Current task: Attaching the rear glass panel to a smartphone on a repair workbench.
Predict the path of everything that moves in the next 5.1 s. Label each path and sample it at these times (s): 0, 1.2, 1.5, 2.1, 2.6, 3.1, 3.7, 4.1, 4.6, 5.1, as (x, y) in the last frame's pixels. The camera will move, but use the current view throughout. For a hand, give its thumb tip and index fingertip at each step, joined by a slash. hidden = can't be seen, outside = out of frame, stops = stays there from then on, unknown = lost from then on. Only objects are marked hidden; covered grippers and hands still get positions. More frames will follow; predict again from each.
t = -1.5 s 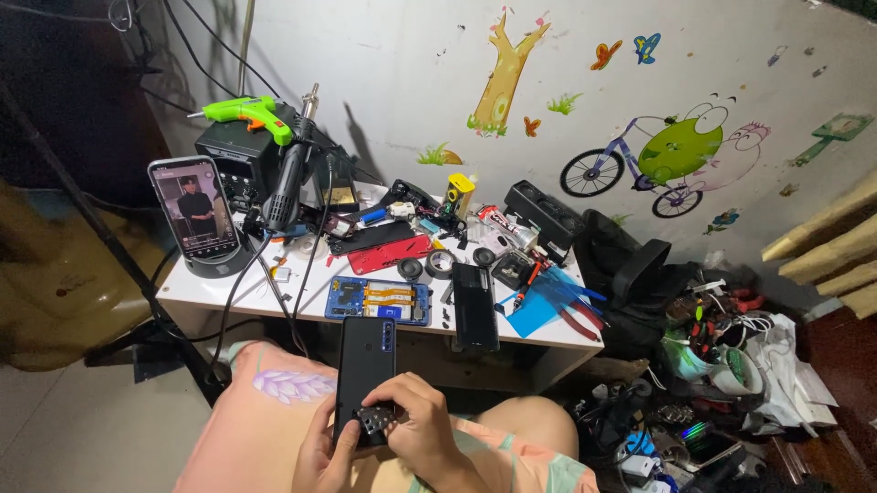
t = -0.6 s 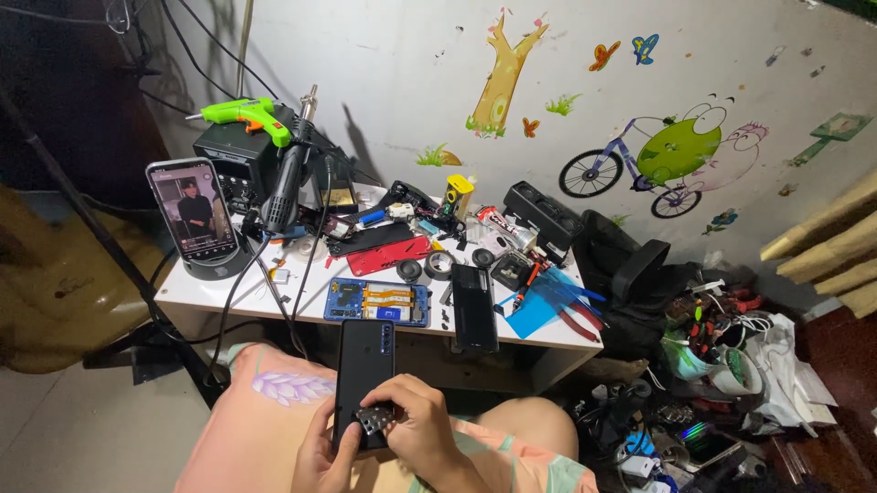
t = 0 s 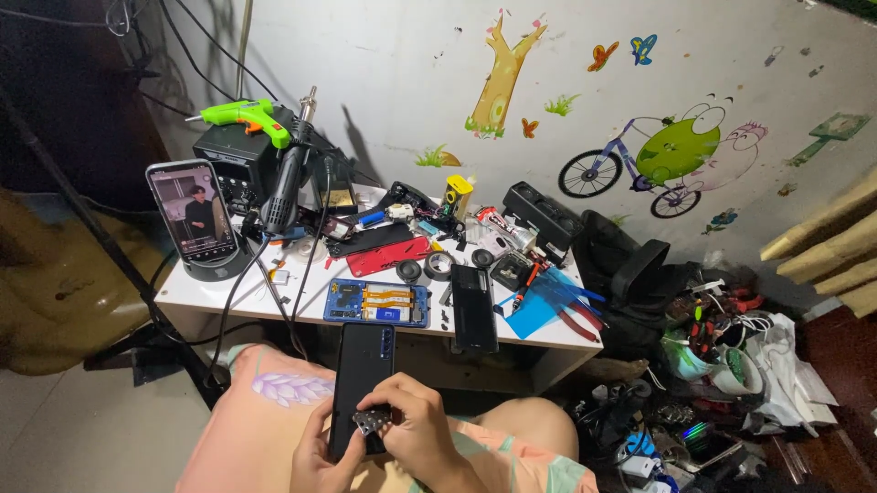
small black dotted patch: (370, 419) (380, 416) (377, 417) (374, 427) (373, 429) (371, 430) (372, 416) (380, 396) hidden hidden
right hand: (377, 417)/(361, 407) (376, 413)/(370, 405) (387, 416)/(370, 407) (375, 414)/(367, 412) (377, 412)/(365, 414) (373, 417)/(363, 412) (371, 411)/(363, 404) (362, 399)/(367, 393) (367, 391)/(370, 387) (368, 388)/(372, 386)

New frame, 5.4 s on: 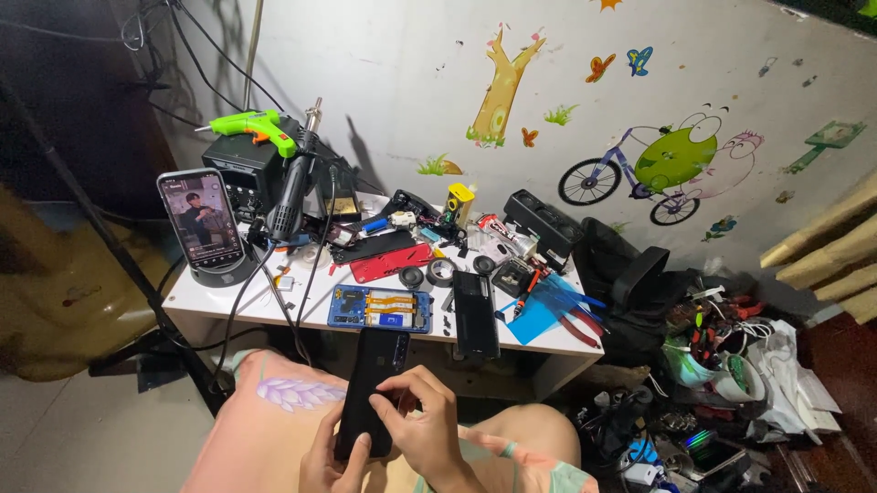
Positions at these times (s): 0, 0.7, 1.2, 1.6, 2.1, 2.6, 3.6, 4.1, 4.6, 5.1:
black phone back with blue camera strip: (373, 388) (370, 392) (420, 279) (439, 239) (411, 257) (418, 262) (420, 273) (423, 280) (417, 283) (413, 283)
left hand: (366, 435)/(354, 403) (377, 442)/(354, 405) (416, 325)/(407, 289) (426, 264)/(427, 245) (401, 280)/(401, 266) (409, 287)/(410, 266) (418, 308)/(411, 267) (419, 298)/(419, 279) (408, 288)/(410, 296) (404, 286)/(404, 298)
right hand: (371, 396)/(377, 392) (371, 398)/(377, 394) (426, 284)/(433, 275) (446, 238)/(465, 221) (415, 265)/(443, 232) (424, 270)/(448, 246) (411, 276)/(414, 251) (426, 269)/(424, 252) (418, 277)/(412, 259) (414, 279)/(408, 256)

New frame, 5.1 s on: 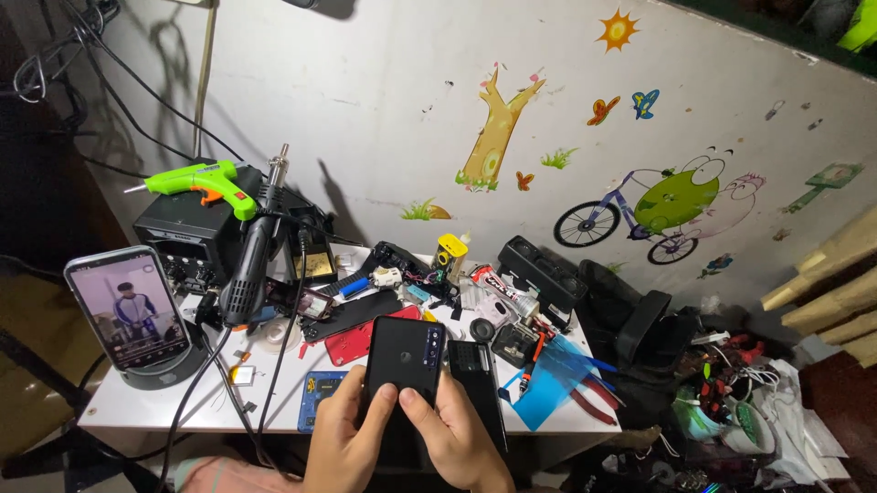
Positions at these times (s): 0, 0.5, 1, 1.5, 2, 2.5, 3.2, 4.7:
black phone back with blue camera strip: (401, 385) (390, 381) (384, 384) (379, 387) (393, 405) (404, 404) (424, 386) (419, 377)
left hand: (390, 386)/(390, 400) (381, 387)/(374, 405) (372, 386)/(370, 403) (367, 381)/(370, 394) (380, 391)/(398, 383) (392, 404)/(403, 386) (403, 420)/(413, 408) (407, 428)/(423, 393)
right hand: (404, 389)/(394, 350) (400, 380)/(402, 378) (413, 374)/(424, 409) (402, 388)/(398, 397) (407, 426)/(408, 421) (421, 395)/(429, 419) (432, 374)/(415, 370) (416, 402)/(405, 365)

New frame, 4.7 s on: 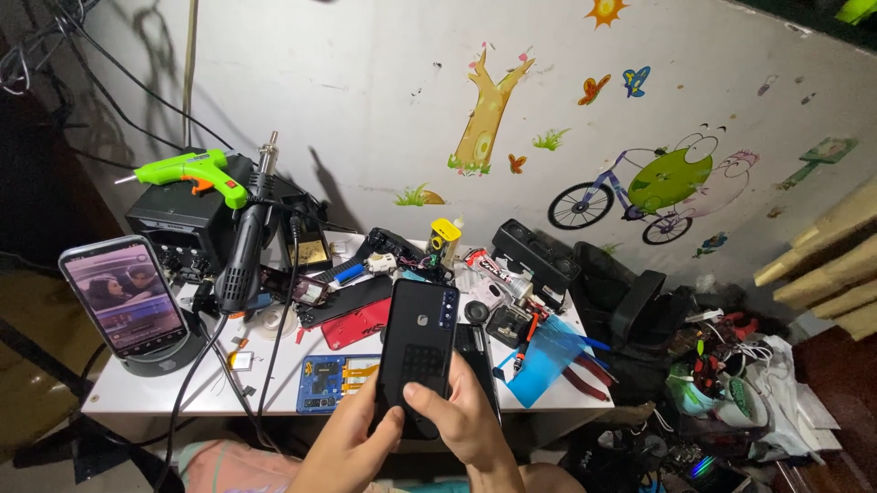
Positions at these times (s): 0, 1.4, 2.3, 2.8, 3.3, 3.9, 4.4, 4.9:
black phone back with blue camera strip: (415, 357) (405, 355) (413, 362) (416, 362) (418, 365) (420, 373) (426, 379) (423, 395)
left hand: (404, 406)/(420, 373) (385, 399)/(409, 368) (393, 413)/(412, 375) (395, 413)/(417, 373) (404, 406)/(419, 369) (413, 412)/(419, 383) (418, 419)/(420, 376) (415, 424)/(429, 403)
right hand: (413, 380)/(402, 346) (408, 394)/(408, 338) (403, 387)/(401, 360) (421, 359)/(409, 355) (433, 356)/(413, 351) (452, 345)/(460, 382) (457, 349)/(444, 364) (463, 363)/(473, 305)

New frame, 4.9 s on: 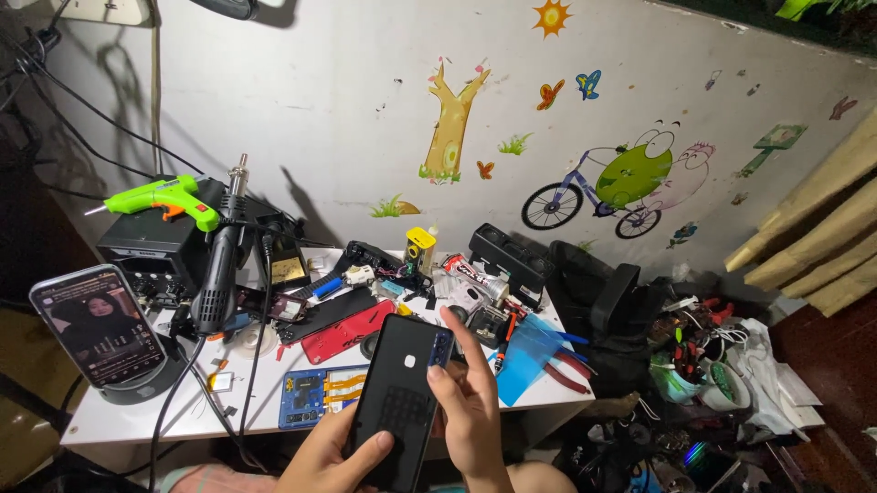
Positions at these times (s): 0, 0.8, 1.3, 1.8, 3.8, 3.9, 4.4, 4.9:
black phone back with blue camera strip: (400, 401) (411, 393) (422, 389) (403, 401) (320, 469) (329, 480) outside outside
left hand: (393, 431)/(408, 409) (397, 429)/(390, 426) (176, 377)/(181, 360) (96, 345)/(74, 336) (318, 484)/(340, 491) (281, 445)/(339, 408) (275, 459)/(325, 411) (270, 469)/(327, 417)
right hand: (435, 366)/(443, 309) (446, 356)/(450, 325) (455, 354)/(458, 325) (439, 358)/(438, 330) (366, 405)/(363, 370) (395, 396)/(391, 375) (422, 387)/(449, 338) (432, 393)/(449, 336)

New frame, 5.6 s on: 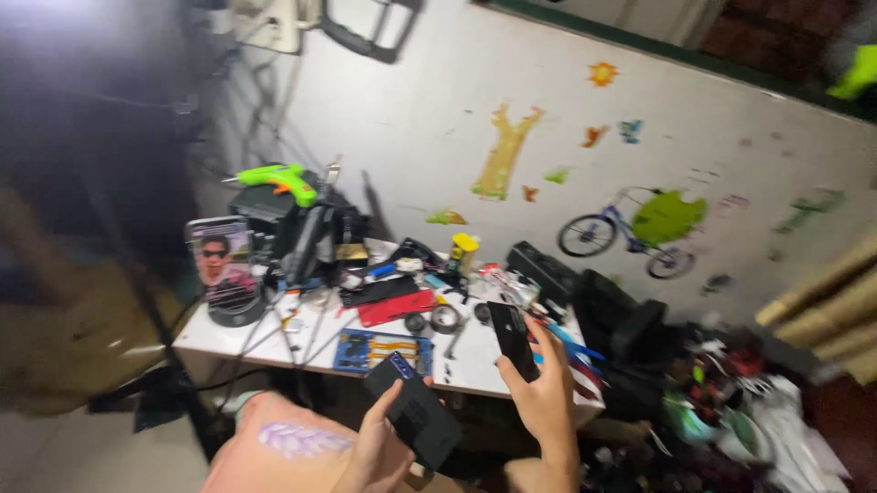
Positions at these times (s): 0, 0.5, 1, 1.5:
black phone back with blue camera strip: (414, 409) (480, 388) (488, 378) (481, 373)
glossy black glass panel: (514, 341) (562, 359) (570, 378) (560, 382)
left hand: (401, 378)/(431, 379) (481, 398)/(465, 367) (489, 407)/(494, 389) (476, 410)/(455, 358)
right hand: (503, 357)/(526, 317) (551, 377)/(575, 337) (557, 394)/(581, 350) (548, 400)/(573, 354)

